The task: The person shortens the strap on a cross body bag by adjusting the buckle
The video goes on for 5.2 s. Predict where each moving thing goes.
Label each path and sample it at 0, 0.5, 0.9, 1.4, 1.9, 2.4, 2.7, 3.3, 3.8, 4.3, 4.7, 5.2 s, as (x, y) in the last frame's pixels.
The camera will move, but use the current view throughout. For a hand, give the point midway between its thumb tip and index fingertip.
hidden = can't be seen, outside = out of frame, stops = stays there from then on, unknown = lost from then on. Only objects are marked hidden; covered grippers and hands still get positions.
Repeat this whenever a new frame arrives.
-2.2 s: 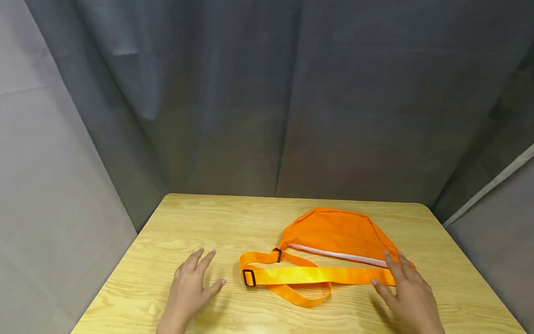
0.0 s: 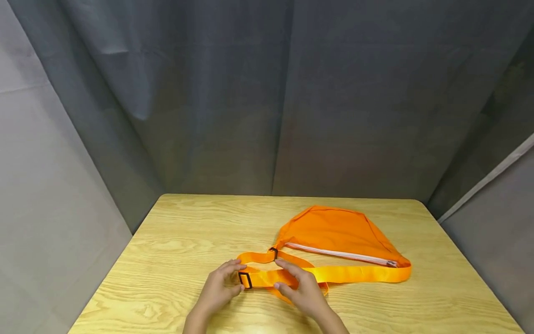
left hand: (254, 274) (253, 275) (255, 281) (259, 279) (265, 277) (270, 280) (276, 281) (285, 281) (284, 282) (285, 284) stops
right hand: (282, 270) (272, 275) (271, 283) (277, 279) (282, 276) (289, 274) (296, 273) (301, 274) (305, 275) (305, 278) stops

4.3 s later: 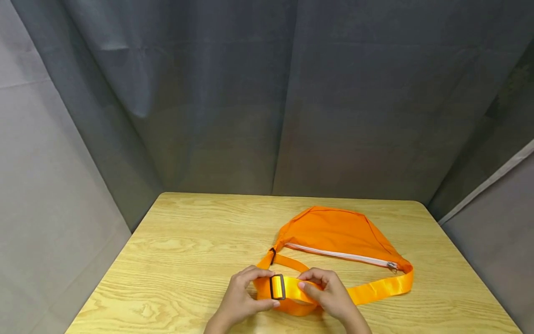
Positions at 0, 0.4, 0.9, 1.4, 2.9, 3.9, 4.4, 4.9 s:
left hand: (284, 286) (284, 288) (286, 289) (284, 290) (288, 293) (284, 297) (287, 300) (289, 301)
right hand: (305, 279) (303, 281) (304, 282) (300, 283) (297, 286) (301, 293) stops

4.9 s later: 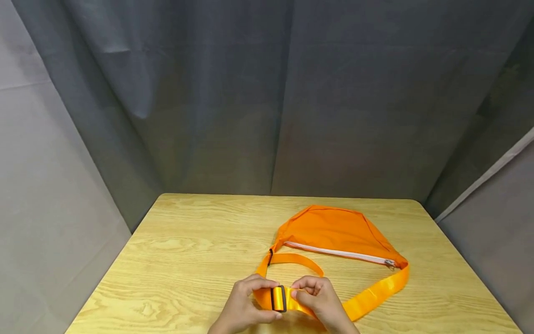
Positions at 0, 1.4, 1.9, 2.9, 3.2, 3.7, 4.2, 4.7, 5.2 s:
right hand: (298, 290) (302, 290) (300, 290) (307, 291) (302, 290) (311, 289) (309, 291) (306, 290) (310, 291)

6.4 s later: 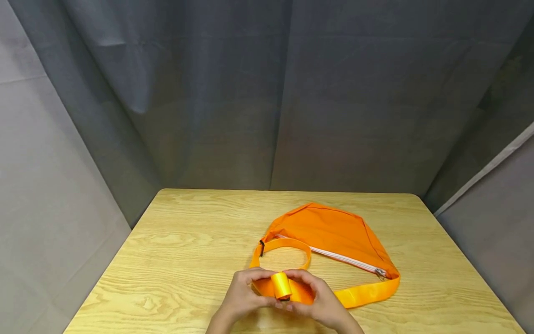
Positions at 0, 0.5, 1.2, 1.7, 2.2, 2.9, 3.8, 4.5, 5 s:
left hand: (288, 286) (287, 286) (274, 282) (266, 277) (280, 279) (276, 283) (258, 276) (284, 286) (290, 289)

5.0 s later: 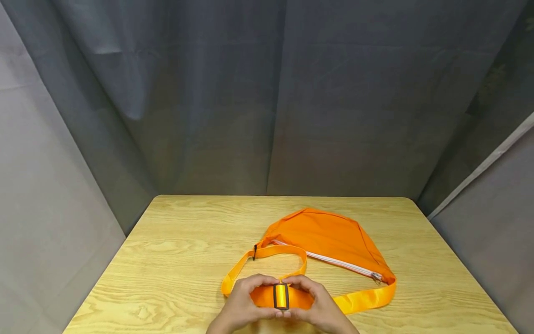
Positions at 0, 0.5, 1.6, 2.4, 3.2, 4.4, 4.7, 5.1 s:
right hand: (292, 292) (303, 288) (294, 293) (293, 289) (299, 285) (297, 288) (291, 292) (292, 292)

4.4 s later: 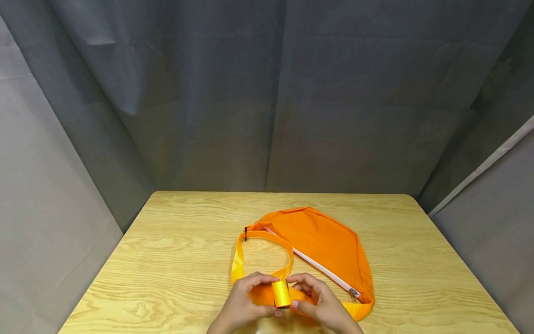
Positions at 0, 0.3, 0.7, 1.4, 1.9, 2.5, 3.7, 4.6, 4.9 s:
left hand: (287, 293) (285, 291) (284, 292) (275, 292) (265, 291) (281, 289) (278, 288) (284, 294) (283, 296)

